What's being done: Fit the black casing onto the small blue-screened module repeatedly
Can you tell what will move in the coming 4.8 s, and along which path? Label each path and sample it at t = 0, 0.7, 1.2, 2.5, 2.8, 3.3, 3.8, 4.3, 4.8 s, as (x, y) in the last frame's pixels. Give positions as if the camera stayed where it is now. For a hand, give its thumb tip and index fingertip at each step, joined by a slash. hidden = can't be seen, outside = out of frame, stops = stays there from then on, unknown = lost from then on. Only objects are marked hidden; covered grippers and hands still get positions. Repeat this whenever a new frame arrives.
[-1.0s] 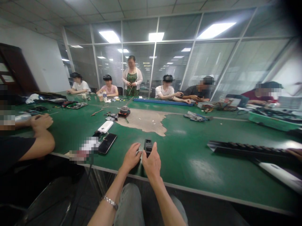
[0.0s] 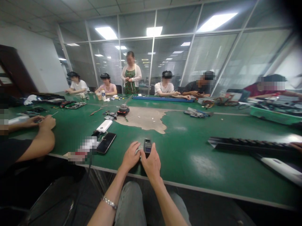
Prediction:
black plastic casing: (147, 148) (152, 139) (159, 149) (149, 143) (147, 145) (146, 148) (146, 148) (151, 140) (160, 150)
right hand: (143, 151)/(155, 144) (149, 143)/(160, 136) (156, 151)/(166, 145) (146, 145)/(156, 138) (144, 148)/(154, 140) (142, 151)/(153, 142) (143, 152)/(152, 144) (147, 143)/(158, 136) (156, 154)/(167, 147)

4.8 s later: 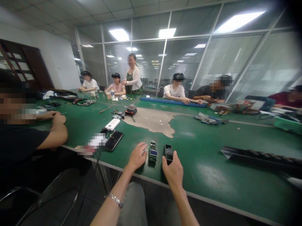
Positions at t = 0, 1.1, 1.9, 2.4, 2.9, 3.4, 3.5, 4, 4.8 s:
black plastic casing: (168, 154) (157, 147) (153, 150) (153, 150) (154, 149) (168, 151) (168, 153) (167, 153) (164, 147)
right hand: (164, 157)/(176, 151) (154, 149)/(166, 141) (149, 153)/(160, 145) (149, 152)/(163, 145) (150, 152)/(163, 145) (165, 153)/(179, 147) (166, 155)/(179, 149) (163, 158)/(176, 150) (161, 152)/(175, 144)

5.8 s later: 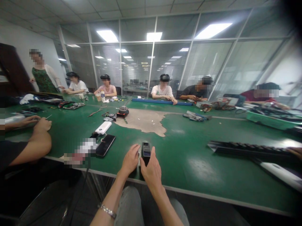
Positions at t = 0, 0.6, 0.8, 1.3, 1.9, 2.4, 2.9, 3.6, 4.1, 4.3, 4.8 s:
black plastic casing: (146, 153) (146, 152) (146, 152) (148, 149) (161, 154) (162, 155) (158, 152) (148, 150) (147, 153) stops
left hand: (137, 153)/(141, 146) (138, 152)/(140, 145) (139, 152)/(141, 145) (138, 152)/(141, 146) (138, 152)/(141, 146) (137, 146)/(140, 141) (135, 146)/(137, 148) (135, 145)/(136, 148) (136, 145)/(137, 146) (136, 146)/(137, 148) (140, 148)/(142, 145)
right hand: (143, 158)/(154, 147) (143, 156)/(153, 147) (143, 157)/(152, 148) (145, 154)/(156, 144) (158, 158)/(168, 149) (159, 159)/(169, 148) (157, 154)/(168, 145) (145, 152)/(155, 142) (142, 157)/(155, 146) (144, 158)/(155, 147) (142, 158)/(153, 147)

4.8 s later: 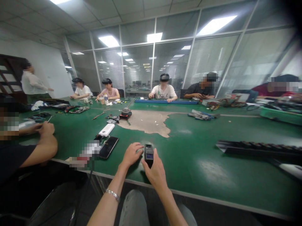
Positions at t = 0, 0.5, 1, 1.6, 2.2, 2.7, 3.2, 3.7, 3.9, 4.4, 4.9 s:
black plastic casing: (149, 154) (150, 154) (151, 151) (160, 156) (160, 156) (161, 156) (151, 150) (149, 152) (147, 155) stops
left hand: (142, 150)/(144, 147) (144, 151)/(146, 146) (142, 151)/(144, 148) (143, 151)/(144, 149) (146, 155)/(146, 148) (144, 153)/(145, 148) (141, 151)/(143, 148) stops
right hand: (145, 160)/(155, 149) (146, 160)/(154, 150) (149, 155)/(155, 146) (158, 161)/(164, 152) (159, 161)/(165, 151) (158, 161)/(166, 153) (150, 154)/(158, 146) (146, 155)/(154, 147) (144, 159)/(152, 150) stops

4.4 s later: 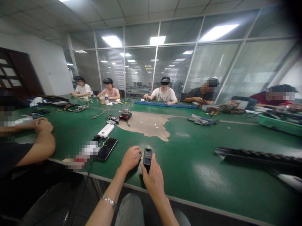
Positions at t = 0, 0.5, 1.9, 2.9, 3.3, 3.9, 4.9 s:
black plastic casing: (148, 159) (148, 159) (162, 162) (162, 162) (162, 162) (162, 155) (148, 159)
left hand: (141, 154)/(143, 152) (141, 154)/(142, 155) (138, 160)/(145, 151) (147, 176)/(146, 155) (147, 175)/(147, 155) (145, 177)/(144, 151) (134, 149)/(137, 141)
right hand: (144, 165)/(153, 154) (145, 164)/(153, 154) (160, 169)/(175, 155) (160, 169)/(172, 155) (160, 169)/(169, 155) (161, 163)/(170, 152) (146, 163)/(153, 152)

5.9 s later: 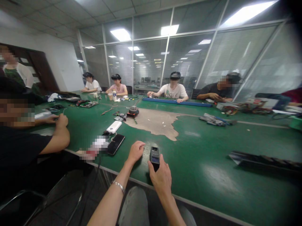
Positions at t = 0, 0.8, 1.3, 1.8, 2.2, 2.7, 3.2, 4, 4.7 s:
black plastic casing: (155, 158) (173, 161) (171, 162) (166, 154) (155, 155) (154, 160) (153, 158) (163, 152) (170, 163)
right hand: (151, 161)/(161, 154) (169, 165)/(180, 159) (165, 166)/(181, 158) (163, 160)/(173, 151) (152, 158)/(161, 150) (151, 164)/(159, 155) (149, 162)/(160, 153) (159, 157)/(174, 150) (165, 168)/(179, 160)

